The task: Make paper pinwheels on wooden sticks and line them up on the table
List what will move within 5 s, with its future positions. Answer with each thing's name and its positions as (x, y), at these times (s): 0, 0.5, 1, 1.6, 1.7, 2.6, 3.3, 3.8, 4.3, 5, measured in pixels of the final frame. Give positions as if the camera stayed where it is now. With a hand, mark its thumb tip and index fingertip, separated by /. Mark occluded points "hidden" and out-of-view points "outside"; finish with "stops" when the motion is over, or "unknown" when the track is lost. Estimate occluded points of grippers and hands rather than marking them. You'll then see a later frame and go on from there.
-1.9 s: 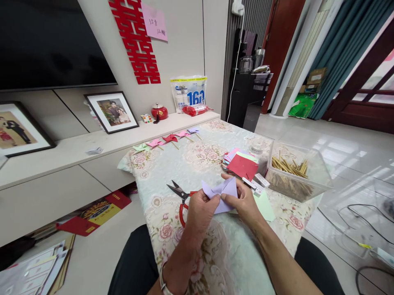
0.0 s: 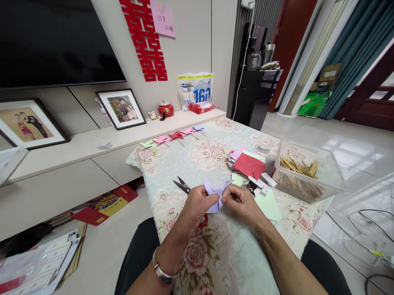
purple paper pinwheel: (216, 195) (217, 196) (217, 196) (218, 196) (217, 195) (220, 202) (226, 200) (227, 193) (220, 196) (209, 194)
left hand: (222, 197)/(222, 194) (223, 198)/(223, 197) (223, 199)/(223, 197) (222, 201)/(222, 199) (222, 201)/(221, 199) (215, 206)/(216, 205) (224, 197)/(220, 202) (230, 196)/(226, 191) unknown
right hand: (224, 200)/(225, 204) (224, 199)/(227, 204) (224, 200)/(227, 204) (224, 201)/(228, 205) (225, 201)/(228, 205) (223, 205)/(218, 176) (228, 202)/(222, 176) (229, 193)/(229, 171) (228, 191)/(228, 173) (223, 199)/(214, 196)

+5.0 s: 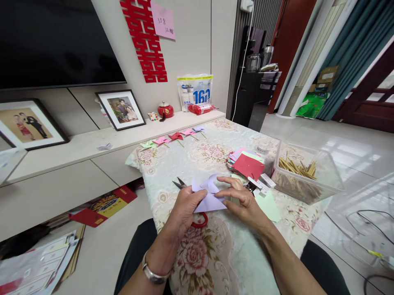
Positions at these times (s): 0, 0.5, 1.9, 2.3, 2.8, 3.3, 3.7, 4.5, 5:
purple paper pinwheel: (209, 195) (211, 196) (216, 199) (216, 201) (215, 196) (222, 171) (226, 179) (228, 184) (227, 184)
left hand: (211, 192)/(211, 188) (213, 195)/(214, 192) (220, 200)/(220, 201) (221, 202)/(221, 202) (218, 196)/(217, 196) (223, 174)/(219, 175) (228, 178)/(226, 177) (230, 184)/(230, 182) (229, 184)/(227, 182)
right hand: (222, 200)/(214, 197) (220, 201)/(218, 205) (221, 200)/(225, 204) (222, 201)/(225, 205) (228, 194)/(229, 196) (278, 172)/(272, 171) (249, 185)/(246, 189) (250, 187)/(249, 189) (250, 186)/(250, 188)

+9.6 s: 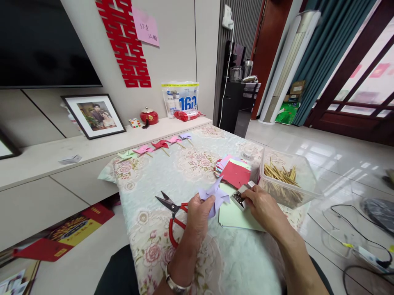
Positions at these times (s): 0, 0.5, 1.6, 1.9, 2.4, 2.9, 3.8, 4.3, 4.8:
right hand: (249, 198)/(242, 201) (251, 199)/(244, 204) (241, 198)/(238, 201) (244, 197)/(240, 202) (233, 196)/(231, 201) (223, 197)/(220, 204) (224, 195)/(222, 201) stops

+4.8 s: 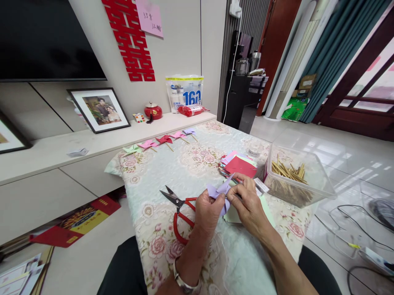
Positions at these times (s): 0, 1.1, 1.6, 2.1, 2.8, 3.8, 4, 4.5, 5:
purple paper pinwheel: (221, 193) (221, 194) (221, 194) (223, 194) (225, 195) (225, 197) (225, 197) (227, 196) (228, 199)
left hand: (227, 193)/(225, 190) (227, 193)/(225, 188) (227, 193)/(225, 191) (227, 195)/(226, 193) (228, 195)/(226, 192) (229, 196)/(226, 194) (229, 196)/(227, 192) (231, 194)/(230, 190) (235, 199)/(232, 195)
right hand: (230, 192)/(230, 199) (231, 193)/(229, 198) (230, 193)/(229, 199) (229, 194)/(230, 193) (230, 195)/(234, 171) (231, 194)/(231, 173) (231, 193)/(230, 173) (231, 193)/(229, 177) (230, 198)/(233, 202)

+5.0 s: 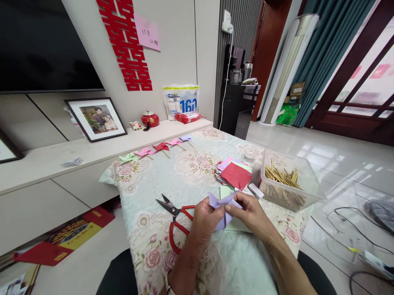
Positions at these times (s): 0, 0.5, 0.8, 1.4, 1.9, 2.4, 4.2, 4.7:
purple paper pinwheel: (223, 206) (223, 204) (223, 203) (223, 202) (222, 201) (216, 203) (222, 245) (226, 250)
wooden stick: hidden hidden hidden hidden (288, 161) (221, 214) (215, 205) (207, 206)
metal thumbtack: hidden hidden (223, 203) (223, 202) (222, 201) (216, 202) (220, 245) (224, 250)
left hand: (230, 206)/(227, 201) (229, 205)/(226, 200) (226, 203)/(225, 197) (226, 203)/(222, 200) (225, 202)/(222, 198) (215, 205)/(216, 199) (198, 195)/(212, 203) (208, 193)/(212, 187)
right hand: (225, 205)/(228, 209) (224, 204)/(229, 211) (247, 187)/(243, 187) (277, 175)/(280, 175) (284, 155)/(286, 159) (222, 197)/(227, 200) (223, 246)/(223, 243) (230, 249)/(229, 243)

